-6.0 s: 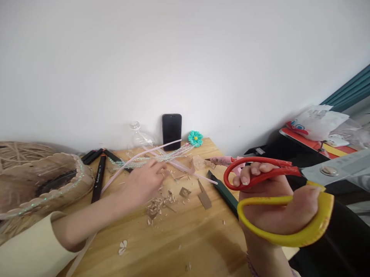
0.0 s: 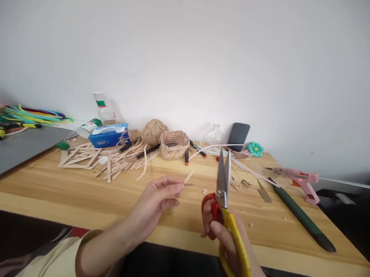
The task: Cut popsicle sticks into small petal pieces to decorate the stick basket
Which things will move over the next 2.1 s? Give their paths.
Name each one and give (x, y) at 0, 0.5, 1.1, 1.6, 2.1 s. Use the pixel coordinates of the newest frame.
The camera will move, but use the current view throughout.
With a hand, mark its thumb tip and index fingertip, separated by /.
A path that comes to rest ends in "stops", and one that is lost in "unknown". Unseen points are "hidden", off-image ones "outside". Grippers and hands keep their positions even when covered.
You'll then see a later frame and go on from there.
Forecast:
scissors with red and yellow handles: (223, 208) (257, 231) (222, 246) (215, 248) (213, 251)
thin brown stick sliver: (187, 185) (212, 234) (201, 223) (200, 221) (198, 216)
left hand: (185, 187)/(180, 185) (212, 241)/(205, 241) (206, 234)/(199, 231) (197, 225)/(189, 225) (196, 219)/(190, 218)
right hand: (208, 221)/(205, 211) (217, 227)/(226, 225) (218, 272)/(210, 232) outside/(198, 262) outside/(194, 261)

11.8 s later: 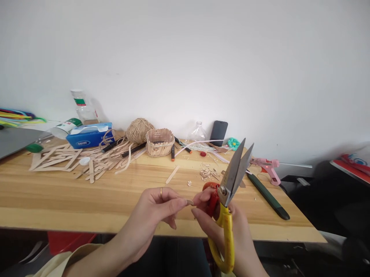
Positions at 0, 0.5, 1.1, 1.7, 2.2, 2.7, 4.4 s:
scissors with red and yellow handles: (224, 202) (220, 197) (213, 205) (219, 197) (215, 214) hidden (201, 214)
thin brown stick sliver: (190, 202) (189, 210) (186, 203) (190, 205) (185, 182) (185, 184) (185, 187)
left hand: (189, 200)/(186, 209) (190, 208)/(189, 204) (187, 200)/(184, 197) (186, 201)/(186, 204) (181, 178)/(180, 181) (185, 183)/(184, 187) (186, 185)/(185, 190)
right hand: (192, 206)/(200, 205) (192, 206)/(202, 205) (193, 213)/(199, 214) (191, 208)/(198, 208) (207, 229)/(201, 225) unknown

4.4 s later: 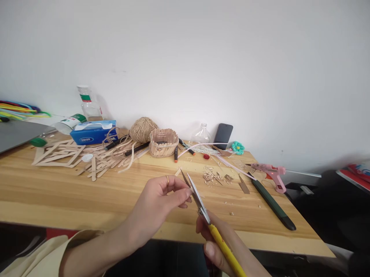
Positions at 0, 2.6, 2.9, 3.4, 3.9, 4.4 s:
scissors with red and yellow handles: (208, 222) (209, 229) (207, 227) (205, 225) (206, 207) (220, 202)
thin brown stick sliver: (191, 192) (189, 195) (189, 194) (185, 191) (182, 191) (187, 201)
left hand: (193, 190)/(191, 195) (189, 195)/(188, 199) (188, 193)/(188, 198) (185, 192)/(187, 196) (182, 189)/(183, 193) (187, 199)/(187, 203)
right hand: (205, 244)/(200, 238) (202, 250)/(208, 260) unknown

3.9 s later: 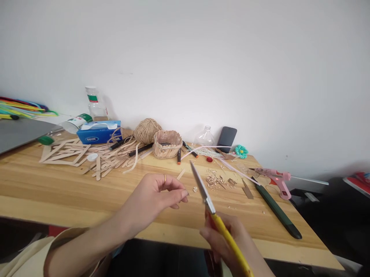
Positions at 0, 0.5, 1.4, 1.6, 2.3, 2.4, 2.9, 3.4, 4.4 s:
scissors with red and yellow handles: (211, 212) (227, 207) (223, 232) (224, 222) (225, 198) (227, 198) (223, 197) (231, 202) (235, 213)
thin brown stick sliver: (187, 195) (193, 205) (193, 225) (194, 229) (199, 217) (200, 217) (203, 215) (198, 212) (198, 205)
left hand: (187, 192)/(188, 197) (192, 202)/(192, 207) (196, 226)/(192, 222) (195, 230)/(191, 227) (201, 214)/(204, 214) (203, 217)/(206, 215) (208, 216)/(203, 221) (199, 211)/(193, 213) (201, 204)/(197, 204)
right hand: (194, 225)/(211, 237) (195, 205)/(203, 207) (194, 224)/(200, 226) (194, 227)/(204, 229) (202, 216)/(205, 213) (202, 216)/(206, 213) (204, 214)/(206, 211) (198, 215)/(205, 214) (204, 216)/(212, 224)

